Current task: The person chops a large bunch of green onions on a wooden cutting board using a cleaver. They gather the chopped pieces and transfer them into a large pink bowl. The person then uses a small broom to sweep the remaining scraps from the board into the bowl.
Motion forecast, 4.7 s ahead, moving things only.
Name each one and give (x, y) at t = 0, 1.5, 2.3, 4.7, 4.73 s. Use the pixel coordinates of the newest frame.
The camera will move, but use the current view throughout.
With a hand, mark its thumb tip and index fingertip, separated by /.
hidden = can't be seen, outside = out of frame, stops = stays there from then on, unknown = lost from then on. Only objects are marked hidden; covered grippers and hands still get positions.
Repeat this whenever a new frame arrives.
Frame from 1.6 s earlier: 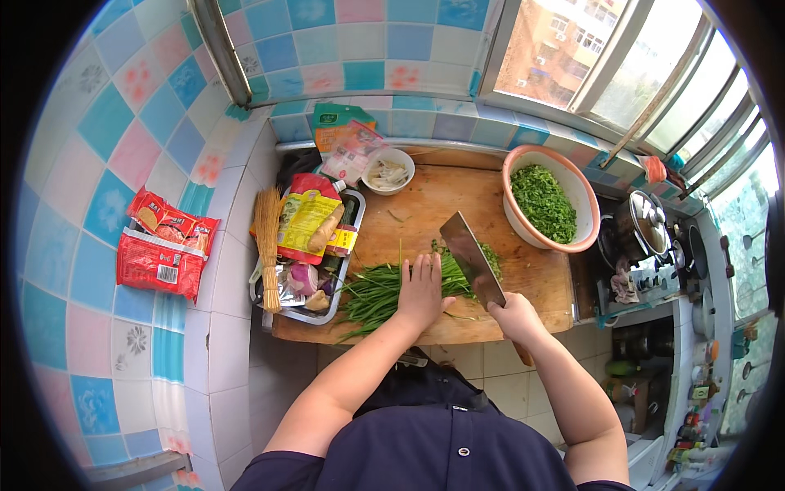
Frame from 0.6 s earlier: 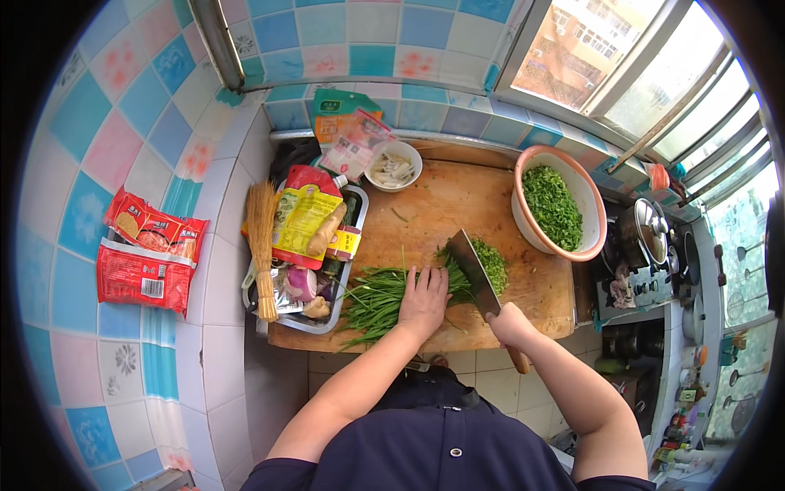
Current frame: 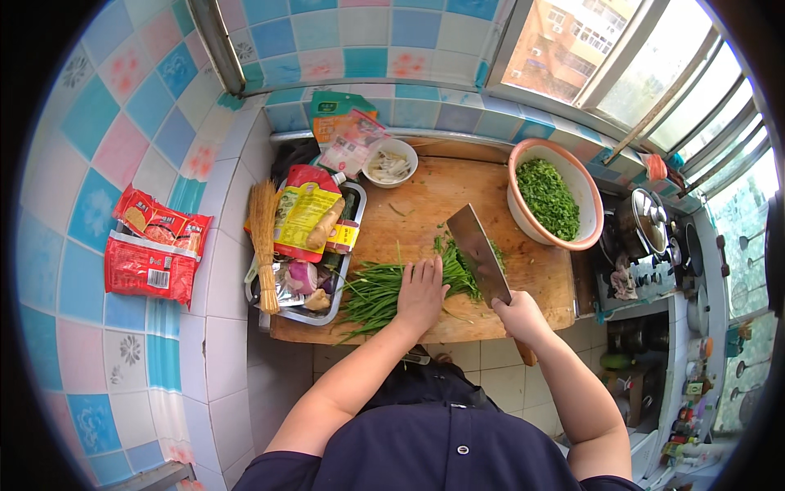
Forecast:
steel cleaver with wooden handle: (483, 263) (488, 254) (459, 258) (479, 265) (478, 267)
right hand: (493, 301)/(497, 311) (494, 292)/(494, 301) (470, 294)/(477, 303) (492, 302)/(496, 310) (492, 303)/(496, 310)

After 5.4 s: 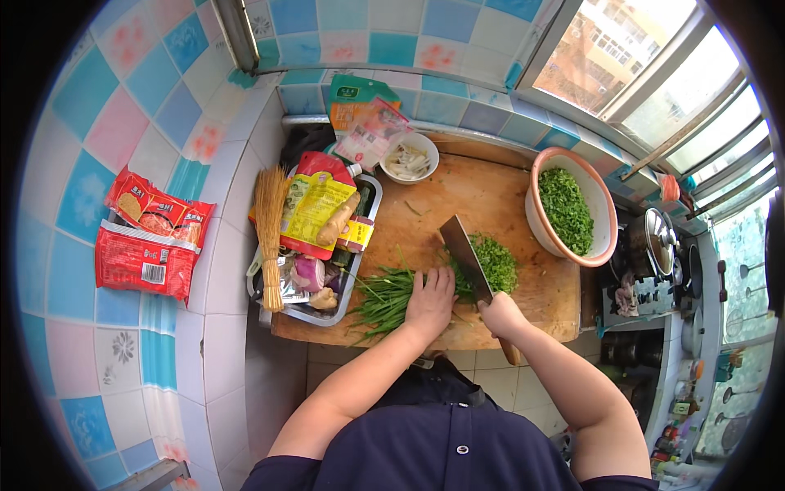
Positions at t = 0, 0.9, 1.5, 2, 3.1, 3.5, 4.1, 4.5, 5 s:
right hand: (481, 305)/(487, 314) (490, 312)/(494, 320) (474, 293)/(478, 300) (494, 312)/(498, 319) (473, 289)/(480, 300) (487, 306)/(497, 321) (485, 293)/(486, 304) (488, 311)/(491, 318) (473, 293)/(485, 307)

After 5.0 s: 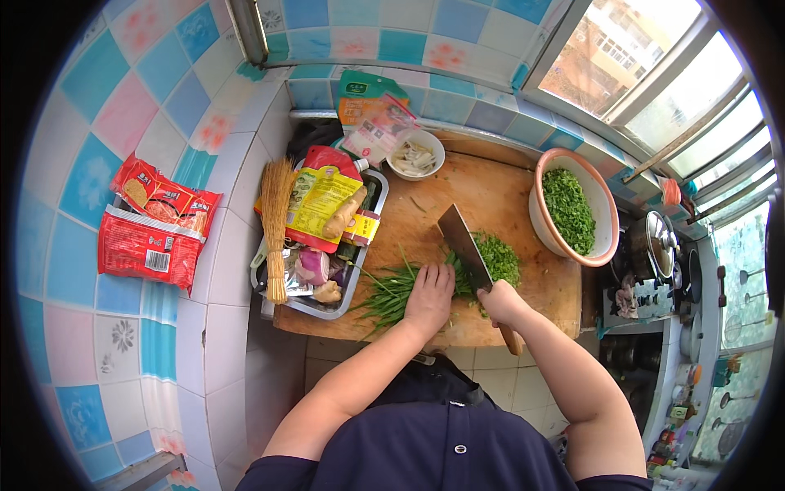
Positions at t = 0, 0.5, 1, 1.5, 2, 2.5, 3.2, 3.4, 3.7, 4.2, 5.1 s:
steel cleaver with wooden handle: (470, 255) (471, 264) (484, 268) (465, 257) (476, 263) (488, 268) (467, 281) (450, 279) (444, 278) (427, 261) (511, 264)
bunch of green onions: (412, 290) (411, 289) (413, 287) (411, 290) (412, 290) (413, 288) (410, 285) (406, 286) (410, 285) (412, 286) (440, 264)
left hand: (445, 291)/(448, 264) (448, 294)/(444, 264) (449, 285)/(442, 262) (452, 287)/(448, 265) (455, 292)/(445, 264) (451, 299)/(434, 249) (430, 302)/(406, 258) (423, 302)/(400, 262) (420, 297)/(408, 270) (410, 299)/(409, 280) (438, 271)/(444, 241)
right hand: (476, 292)/(488, 306) (472, 302)/(477, 311) (493, 307)/(497, 316) (473, 291)/(479, 298) (480, 298)/(480, 306) (496, 311)/(497, 318) (474, 324)/(476, 330) (459, 321)/(461, 327) (455, 313)/(461, 320) (438, 296)/(446, 301) (509, 307)/(506, 313)

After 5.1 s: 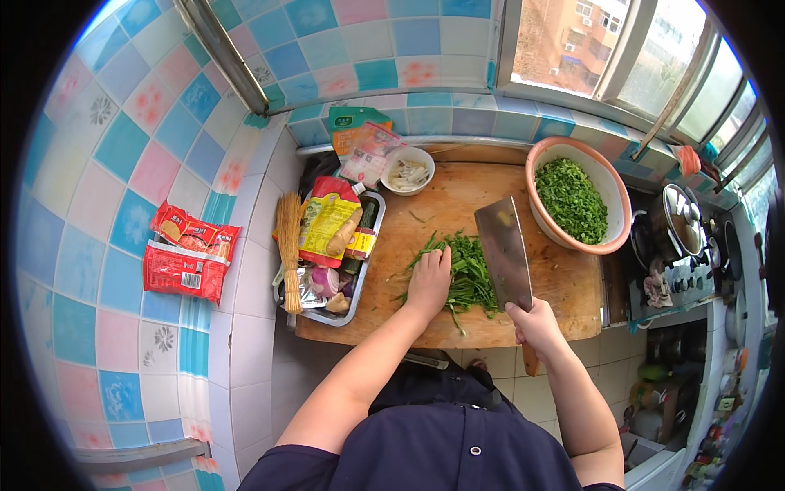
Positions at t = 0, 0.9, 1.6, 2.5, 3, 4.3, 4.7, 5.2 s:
steel cleaver with wooden handle: (507, 261) (523, 262) (530, 268) (540, 275) (539, 276) (525, 276) (505, 275) (476, 275)
bunch of green onions: (446, 270) (450, 268) (444, 269) (450, 266) (444, 264) (438, 274) (441, 281) (437, 285)
left hand: (446, 277)/(447, 248) (462, 287)/(467, 279) (481, 288)/(488, 280) (481, 291)/(486, 289) (466, 303)/(473, 300) (461, 268)/(427, 230) (454, 302)/(440, 256) (448, 294)/(439, 263)
right hand: (507, 305)/(507, 311) (519, 306)/(523, 315) (526, 310)/(527, 318) (534, 315)/(533, 321) (532, 317)/(535, 324) (524, 318)/(524, 324) (508, 316)/(509, 324) (486, 310)/(497, 316)

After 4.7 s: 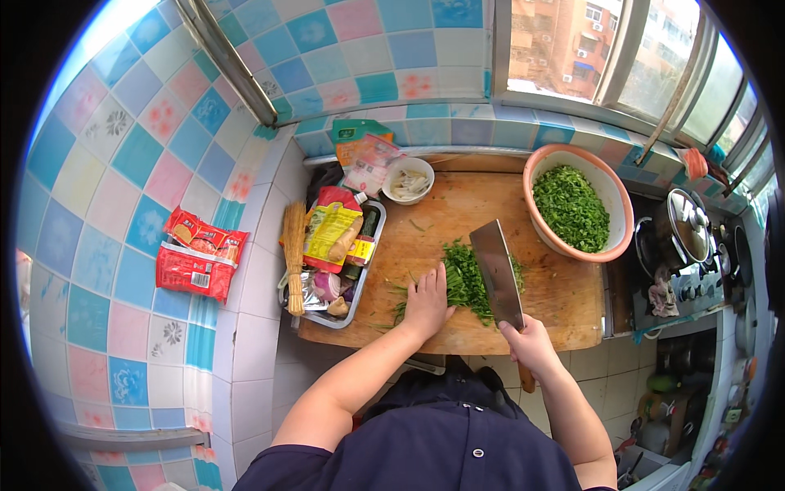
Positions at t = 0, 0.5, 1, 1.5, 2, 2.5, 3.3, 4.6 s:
steel cleaver with wooden handle: (499, 282) (473, 282) (459, 262) (474, 279) (465, 274) (473, 271) (469, 284) (456, 272)
left hand: (452, 309)/(439, 264) (446, 301)/(437, 270) (449, 303)/(441, 273) (453, 296)/(437, 269) (453, 299)/(444, 277) (448, 296)/(437, 277) (450, 304)/(449, 294) (445, 299)/(443, 294)
right hand: (501, 324)/(503, 331) (481, 317)/(493, 323) (468, 293)/(476, 302) (485, 315)/(494, 324) (475, 306)/(482, 314) (484, 310)/(493, 318) (478, 319)/(484, 320) (472, 306)/(480, 315)

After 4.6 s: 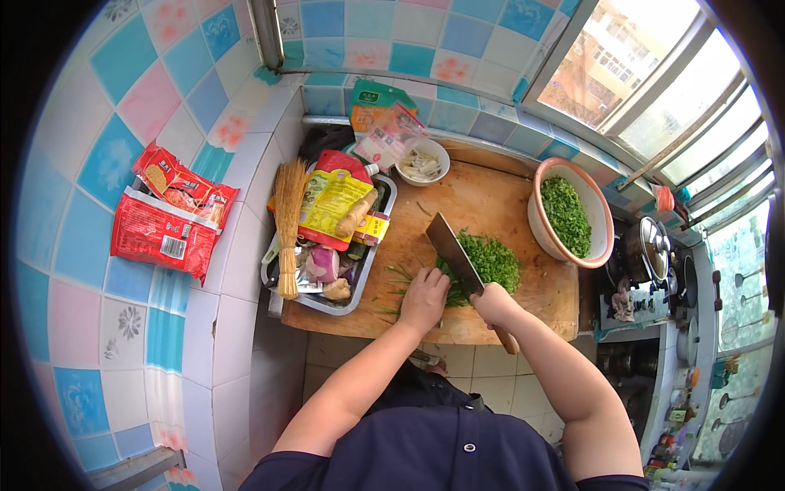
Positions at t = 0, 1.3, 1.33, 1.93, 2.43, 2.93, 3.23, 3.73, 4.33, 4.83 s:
steel cleaver with wooden handle: (459, 260) (459, 275) (458, 273) (454, 262) (471, 268) (459, 282) (442, 264) (466, 275) (457, 283) (441, 266)
left hand: (446, 286)/(446, 281) (440, 290)/(442, 283) (440, 290)/(443, 283) (440, 288)/(442, 281) (441, 308)/(442, 286) (440, 301)/(438, 294) (440, 303)/(439, 296) (439, 310)/(438, 289) (436, 301)/(437, 290) (434, 305)/(436, 295)
right hand: (475, 296)/(478, 305) (474, 307)/(480, 312) (472, 305)/(478, 310) (461, 298)/(467, 304) (480, 309)/(483, 314) (474, 315)/(480, 318) (459, 297)/(465, 300) (476, 311)/(479, 314) (472, 318)/(478, 321) (455, 303)/(461, 308)

